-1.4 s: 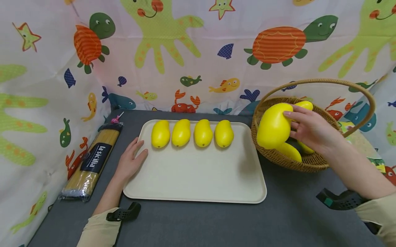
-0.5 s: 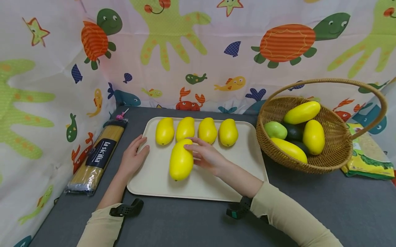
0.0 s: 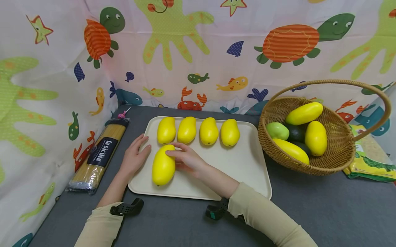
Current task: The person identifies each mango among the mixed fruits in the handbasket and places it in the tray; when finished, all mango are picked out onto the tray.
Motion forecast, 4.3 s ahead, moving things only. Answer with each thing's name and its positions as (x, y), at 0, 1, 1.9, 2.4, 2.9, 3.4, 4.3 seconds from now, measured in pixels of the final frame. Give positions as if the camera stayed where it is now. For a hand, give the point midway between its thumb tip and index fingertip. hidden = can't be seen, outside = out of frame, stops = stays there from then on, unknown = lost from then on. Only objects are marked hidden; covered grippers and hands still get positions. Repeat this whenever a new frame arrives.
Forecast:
right hand: (170, 147) (166, 151) (167, 151) (180, 150) (221, 140) (281, 115) (308, 113)

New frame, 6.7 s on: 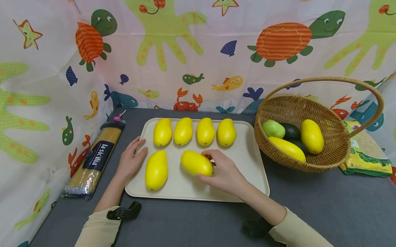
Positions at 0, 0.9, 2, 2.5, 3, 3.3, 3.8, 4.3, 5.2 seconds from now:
yellow mango: (197, 164) (185, 169) stops
right hand: (201, 164) (185, 173) (186, 173) (187, 172) (190, 172) (190, 173) (190, 173) (218, 161) (281, 146)

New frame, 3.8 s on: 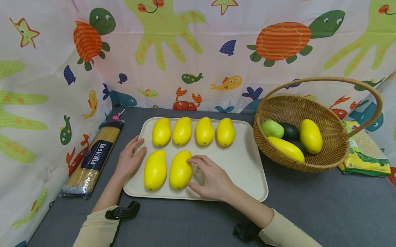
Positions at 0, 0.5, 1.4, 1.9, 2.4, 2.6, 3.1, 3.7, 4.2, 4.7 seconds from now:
yellow mango: (286, 149) (286, 149) (287, 149) (286, 144) (288, 123) (276, 124) (234, 151) (216, 172) (211, 172) (209, 171)
right hand: (189, 173) (217, 160) (279, 146) (282, 141) (290, 116) (279, 117) (236, 143) (217, 158) (211, 157) (208, 155)

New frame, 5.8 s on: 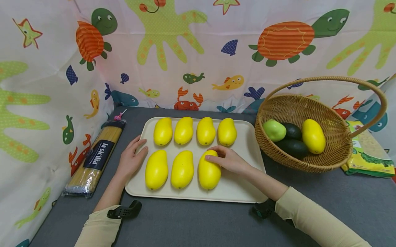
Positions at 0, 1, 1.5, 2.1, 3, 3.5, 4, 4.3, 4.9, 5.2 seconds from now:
yellow mango: (313, 136) (313, 136) (313, 136) (313, 136) (313, 129) (312, 126) (291, 123) (273, 137) (246, 166) (239, 170)
right hand: (208, 153) (208, 153) (214, 153) (279, 120) unknown

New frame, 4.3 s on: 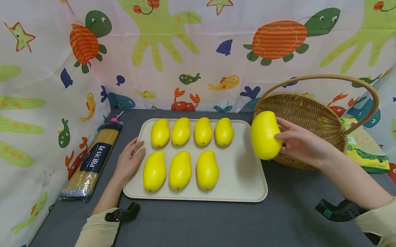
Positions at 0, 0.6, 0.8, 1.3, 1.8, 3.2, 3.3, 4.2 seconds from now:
yellow mango: (266, 135) (241, 165) (234, 169) (231, 170) (234, 171) stops
right hand: (272, 125) (245, 151) (238, 157) (237, 158) (240, 158) (241, 162) unknown

